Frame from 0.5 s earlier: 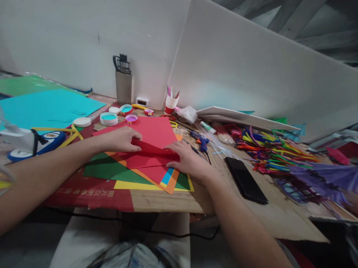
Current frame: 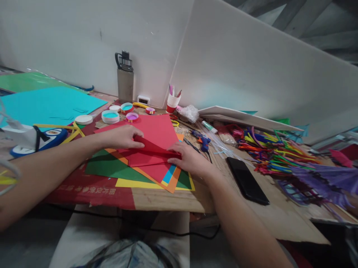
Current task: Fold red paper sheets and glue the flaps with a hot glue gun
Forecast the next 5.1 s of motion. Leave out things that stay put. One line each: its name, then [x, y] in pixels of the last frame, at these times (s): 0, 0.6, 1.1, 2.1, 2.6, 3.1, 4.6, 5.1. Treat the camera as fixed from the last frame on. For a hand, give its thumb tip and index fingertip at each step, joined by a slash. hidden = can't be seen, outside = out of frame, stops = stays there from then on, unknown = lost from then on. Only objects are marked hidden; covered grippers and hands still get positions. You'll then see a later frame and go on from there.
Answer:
blue hot glue gun: [203, 141] [203, 141] [203, 141] [203, 141] [202, 135] [210, 135] [180, 152] [156, 147]
right hand: [168, 160]/[165, 152] [176, 153]/[174, 155] [172, 151]/[171, 150] [166, 163]/[165, 150] [198, 137]/[201, 140] [203, 140]/[204, 139] [182, 161]/[181, 156] [160, 156]/[159, 150]

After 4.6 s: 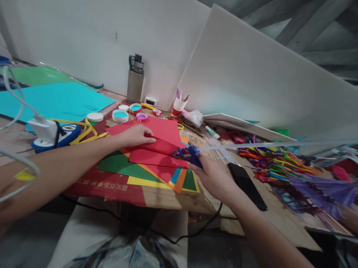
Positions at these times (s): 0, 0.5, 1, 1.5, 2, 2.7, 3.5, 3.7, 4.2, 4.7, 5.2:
red paper sheet with folded flap: [158, 138] [156, 135] [157, 130] [157, 131] [156, 131] [156, 133] [156, 136] [156, 135] [157, 138] stops
blue hot glue gun: [189, 154] [168, 148] [155, 142] [155, 143] [154, 143] [153, 147] [170, 147] [165, 147] [187, 152] [206, 155] [208, 157]
left hand: [155, 140]/[150, 143] [153, 140]/[146, 143] [150, 138]/[142, 140] stops
right hand: [190, 163]/[189, 158] [170, 157]/[168, 151] [158, 153]/[156, 145] [157, 153]/[155, 148] [156, 154]/[154, 148] [157, 157]/[155, 151] [172, 156]/[171, 154] [169, 157]/[167, 153] [190, 161]/[191, 162] [207, 163]/[210, 167] [208, 165]/[211, 169]

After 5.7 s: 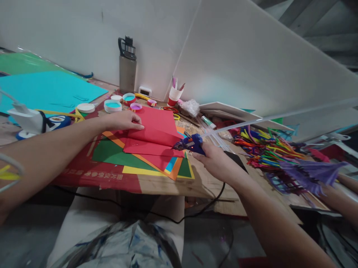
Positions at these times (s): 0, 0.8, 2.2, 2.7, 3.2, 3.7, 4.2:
blue hot glue gun: [191, 144] [168, 138] [148, 134] [152, 134] [169, 138] [156, 137] [166, 138]
right hand: [194, 152]/[196, 154] [173, 147]/[173, 147] [152, 145]/[153, 143] [155, 144]/[156, 142] [171, 148]/[173, 148] [160, 147]/[160, 145] [169, 148]/[169, 146]

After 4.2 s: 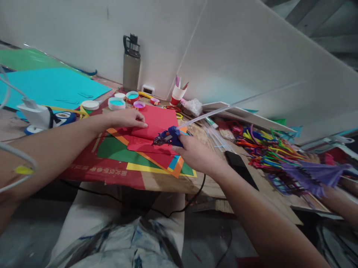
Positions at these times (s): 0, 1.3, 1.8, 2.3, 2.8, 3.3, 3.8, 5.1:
blue hot glue gun: [169, 136] [156, 138] [148, 134] [165, 140] [183, 140] [193, 143] [184, 139] [204, 143]
right hand: [172, 146]/[172, 144] [160, 149]/[160, 146] [152, 145]/[152, 141] [169, 151]/[170, 149] [184, 150]/[187, 152] [195, 151]/[197, 153] [186, 147]/[189, 149] [205, 152]/[208, 154]

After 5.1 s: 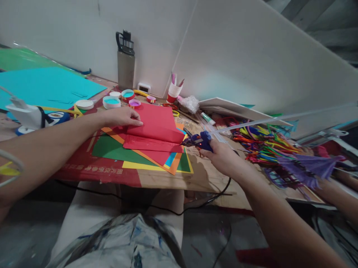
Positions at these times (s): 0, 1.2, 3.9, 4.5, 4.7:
blue hot glue gun: [200, 140] [194, 143] hidden [201, 129] [201, 129]
left hand: [142, 125]/[134, 127] [142, 126]/[134, 127] [154, 140]/[157, 126] [154, 149]/[153, 123] [153, 148]/[152, 124]

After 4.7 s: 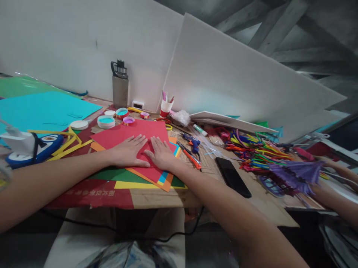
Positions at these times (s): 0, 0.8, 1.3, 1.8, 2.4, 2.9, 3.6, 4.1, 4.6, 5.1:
left hand: [147, 165]/[147, 141] [130, 161]/[132, 136] [158, 163]/[156, 155] [150, 159]/[146, 141] [155, 160]/[151, 140] [150, 162]/[147, 142] [149, 161]/[150, 144] [147, 158]/[148, 154] [145, 165]/[145, 163] [142, 163]/[141, 163]
right hand: [144, 151]/[150, 139] [157, 146]/[159, 136] [144, 149]/[148, 137] [145, 151]/[150, 139] [149, 144]/[150, 135] [151, 151]/[155, 141] [153, 151]/[153, 142] [155, 169]/[149, 154] [157, 163]/[153, 160] [165, 161]/[167, 162]

